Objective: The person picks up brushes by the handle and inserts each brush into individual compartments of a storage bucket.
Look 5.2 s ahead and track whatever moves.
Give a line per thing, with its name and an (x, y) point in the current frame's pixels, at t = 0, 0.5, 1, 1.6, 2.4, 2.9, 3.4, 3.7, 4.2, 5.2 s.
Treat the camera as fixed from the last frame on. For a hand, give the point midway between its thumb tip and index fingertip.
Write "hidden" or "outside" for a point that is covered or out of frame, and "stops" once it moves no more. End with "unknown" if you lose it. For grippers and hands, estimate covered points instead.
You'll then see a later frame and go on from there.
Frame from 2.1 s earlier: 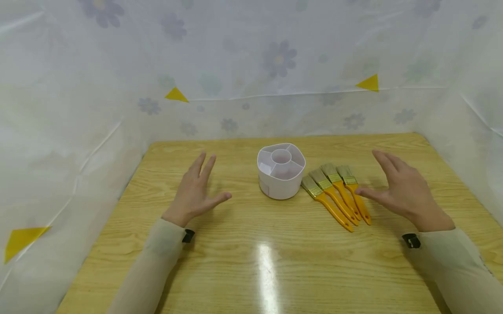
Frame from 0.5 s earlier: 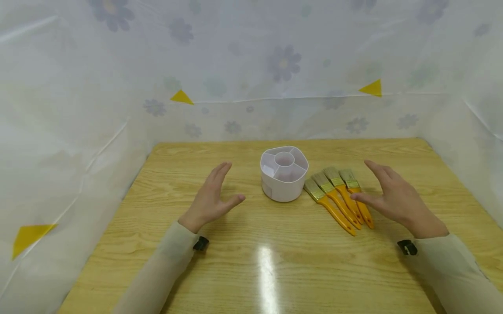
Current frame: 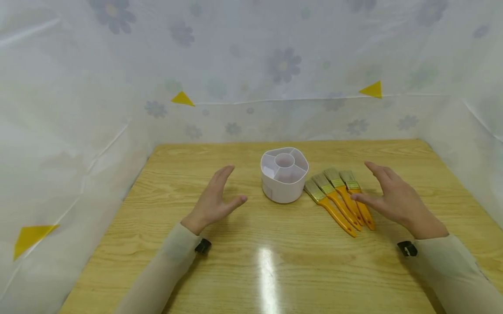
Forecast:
left hand: (242, 181) (248, 181) (253, 177) (263, 173) (267, 166) (270, 165) stops
right hand: (363, 180) (363, 179) (362, 179) (358, 181) (355, 181) (355, 183) (355, 186) (354, 189) (357, 190) (361, 189)

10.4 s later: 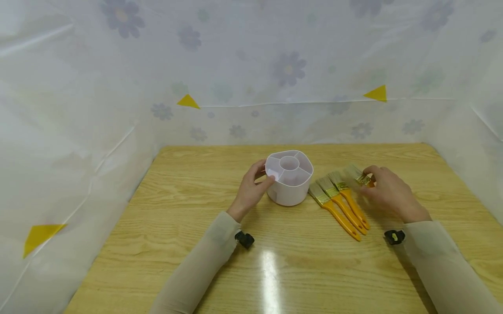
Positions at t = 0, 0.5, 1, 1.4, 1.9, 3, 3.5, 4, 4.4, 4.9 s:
small orange-handled paintbrush: (373, 186) (371, 184) (369, 182) (367, 181) (365, 180) (354, 177) (349, 174) (342, 173) (338, 171) (333, 170)
right hand: (361, 181) (361, 178) (360, 176) (357, 175) (356, 173) (346, 169) (340, 166) (333, 165) (329, 163) (325, 162)

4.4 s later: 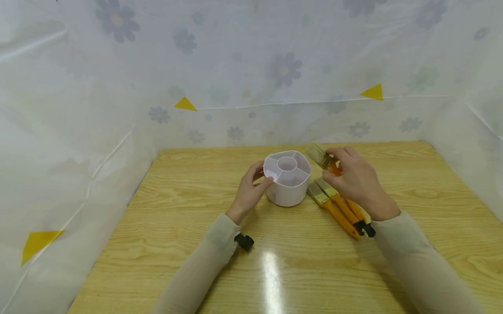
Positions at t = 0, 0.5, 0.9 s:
small orange-handled paintbrush: (336, 171) (331, 170) (326, 169)

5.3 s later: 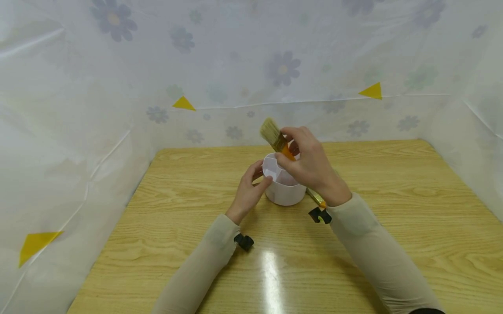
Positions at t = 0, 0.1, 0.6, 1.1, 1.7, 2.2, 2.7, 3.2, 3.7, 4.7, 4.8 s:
small orange-handled paintbrush: (288, 154) (287, 154) (286, 159) (288, 164) (290, 167) (292, 169) (291, 170) (289, 172) stops
right hand: (281, 143) (281, 144) (280, 149) (282, 153) (284, 157) (285, 159) (284, 162) (282, 164) (282, 166) stops

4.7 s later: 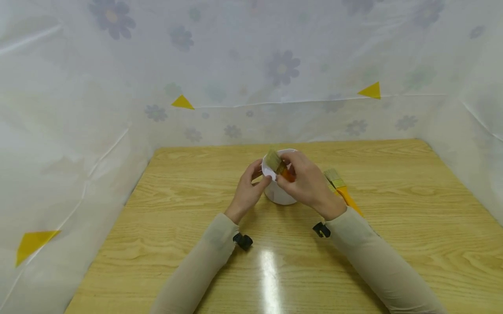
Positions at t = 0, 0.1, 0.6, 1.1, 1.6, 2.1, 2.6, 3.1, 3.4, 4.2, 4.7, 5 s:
right hand: (281, 167) (280, 168) (280, 171) (280, 173) (280, 173) (280, 173) (280, 174) (281, 172) (287, 167) (301, 155) (304, 153) (308, 151)

